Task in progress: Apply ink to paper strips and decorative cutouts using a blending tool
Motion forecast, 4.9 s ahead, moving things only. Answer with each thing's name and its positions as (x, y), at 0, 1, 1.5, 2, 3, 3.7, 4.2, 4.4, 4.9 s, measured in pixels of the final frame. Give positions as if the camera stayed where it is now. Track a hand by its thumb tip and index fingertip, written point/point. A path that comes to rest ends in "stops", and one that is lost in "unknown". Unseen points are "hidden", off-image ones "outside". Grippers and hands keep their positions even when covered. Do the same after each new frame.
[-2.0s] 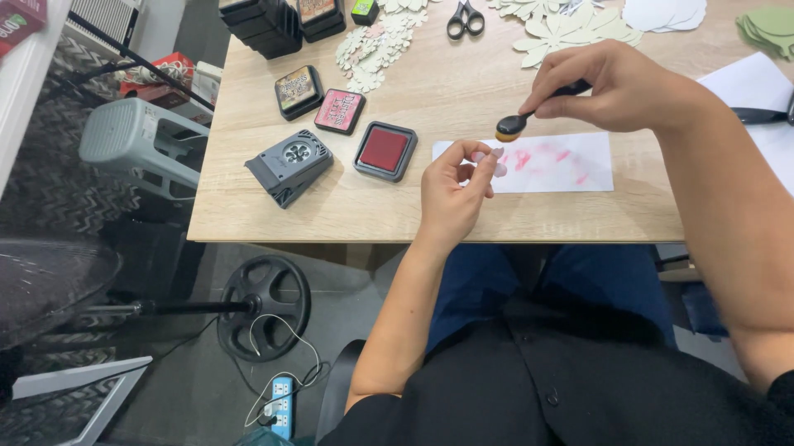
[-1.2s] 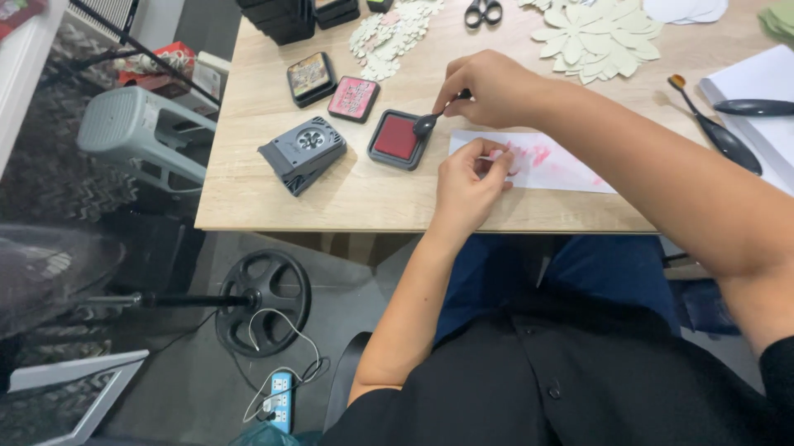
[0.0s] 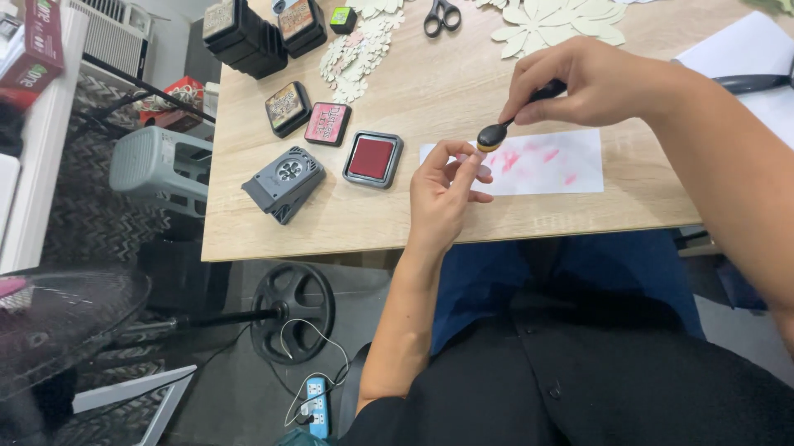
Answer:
black oval blending brush: (519, 111) (405, 127) (484, 113) (528, 134) (512, 109) (514, 104) (522, 120) (501, 82) (403, 119)
small pink paper flower cutout: (478, 162) (465, 180) (440, 173) (449, 158) (457, 155) (460, 157) stops
white paper strip with pink ink smudges: (515, 165) (515, 165) (523, 194) (530, 153) stops
left hand: (477, 156)/(478, 157) (474, 178)/(476, 179) (442, 166)/(438, 166) (452, 148)/(444, 154) (468, 150)/(439, 129) (469, 152)/(440, 131) (468, 154)/(445, 130) (464, 158)/(443, 139) (475, 159)/(454, 143)
right hand: (517, 124)/(505, 124) (410, 124)/(397, 137) (491, 114)/(477, 123) (538, 136)/(516, 146) (508, 113)/(497, 115) (511, 108)/(499, 109) (517, 132)/(505, 134) (506, 85)/(493, 82) (416, 113)/(395, 128)

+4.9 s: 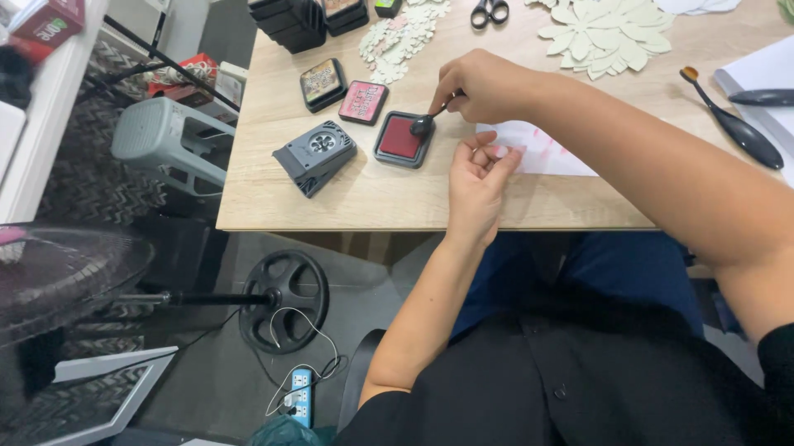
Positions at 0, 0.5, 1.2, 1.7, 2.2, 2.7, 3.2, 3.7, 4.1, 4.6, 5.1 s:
black oval blending brush: (442, 108) (573, 88) (582, 111) (580, 130) (582, 127) (588, 120) (584, 120) (570, 102) (439, 102) (500, 56) (573, 111)
small pink paper flower cutout: (504, 151) (504, 153) (517, 153) (523, 156) (526, 155) (522, 157) (524, 155) (519, 157) (512, 157) stops
left hand: (515, 151)/(493, 135) (512, 148)/(489, 135) (521, 150)/(503, 131) (523, 154)/(510, 134) (529, 155)/(514, 133) (534, 153)/(507, 128) (538, 152)/(513, 126) (530, 153)/(504, 130) (523, 150)/(495, 132) (521, 152)/(493, 136) (523, 154)/(493, 139)
right hand: (455, 103)/(433, 115) (565, 96)/(559, 86) (572, 122)/(562, 114) (574, 144)/(567, 136) (579, 140)/(569, 134) (581, 134)/(569, 129) (575, 132)/(562, 129) (557, 116)/(553, 110) (438, 110)/(429, 115) (496, 67)/(493, 64) (567, 118)/(559, 121)

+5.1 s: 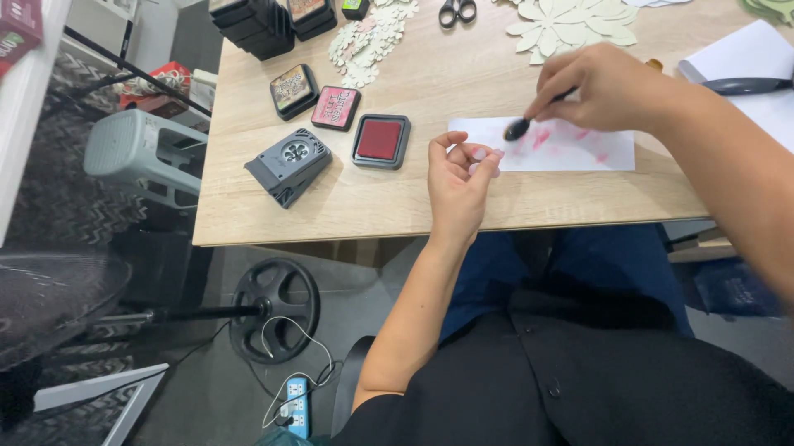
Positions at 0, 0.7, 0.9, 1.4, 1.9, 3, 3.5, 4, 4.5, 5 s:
black oval blending brush: (542, 107) (543, 112) (542, 112) (535, 116) (539, 110) (557, 95) (560, 89) (559, 109) (553, 104) (551, 106)
small pink paper flower cutout: (485, 159) (489, 157) (489, 158) (486, 157) (503, 155) (500, 145) (503, 143) (498, 135) (499, 131) (489, 132)
left hand: (495, 152)/(465, 139) (497, 153)/(468, 136) (499, 153)/(468, 137) (496, 153)/(468, 137) (508, 153)/(483, 130) (493, 143)/(475, 127) (497, 143)/(475, 128) (497, 133)/(463, 123) (498, 131)/(466, 119) (488, 129)/(458, 123)
right hand: (537, 114)/(529, 117) (535, 128)/(523, 123) (532, 130)/(520, 126) (527, 134)/(516, 130) (532, 128)/(519, 122) (546, 113)/(538, 101) (545, 107)/(539, 95) (550, 127)/(537, 120) (543, 121)/(534, 113) (541, 123)/(531, 117)

